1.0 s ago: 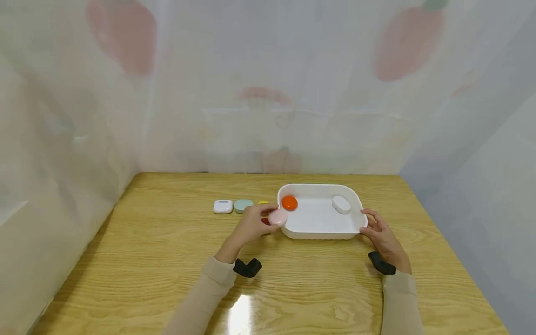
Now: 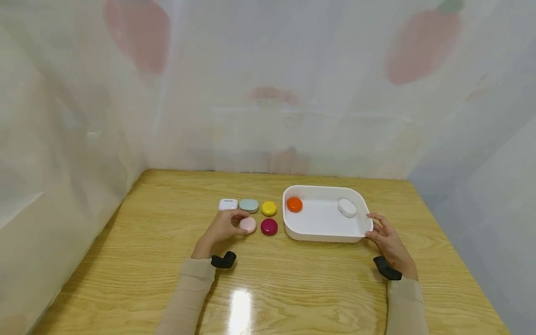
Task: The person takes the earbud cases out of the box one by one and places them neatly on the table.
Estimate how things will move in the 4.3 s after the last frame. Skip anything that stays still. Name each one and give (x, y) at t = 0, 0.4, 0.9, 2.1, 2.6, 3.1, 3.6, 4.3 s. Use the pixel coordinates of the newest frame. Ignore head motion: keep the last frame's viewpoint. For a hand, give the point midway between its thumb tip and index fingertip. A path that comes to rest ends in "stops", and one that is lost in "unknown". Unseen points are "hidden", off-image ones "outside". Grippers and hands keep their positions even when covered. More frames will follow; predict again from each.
left hand: (247, 225) (247, 225) (246, 222) (316, 213) (340, 213) (343, 208) (342, 212) (343, 215)

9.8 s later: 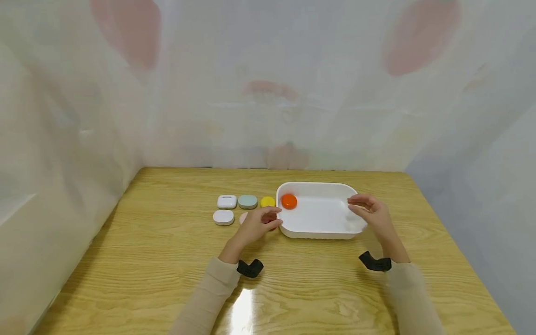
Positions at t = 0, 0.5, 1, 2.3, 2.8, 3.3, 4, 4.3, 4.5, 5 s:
orange round earbud case: (289, 201) (289, 201) (289, 201) (289, 202) (291, 201) (292, 196) (283, 211) (270, 222) (262, 233) (247, 247)
left hand: (281, 218) (281, 218) (282, 217) (282, 219) (282, 218) (281, 218) (243, 201) (227, 196) (219, 193) (217, 193)
right hand: (350, 204) (310, 205) (294, 203) (289, 205) (289, 203) (291, 196) (282, 212) (269, 225) (260, 236) (243, 249)

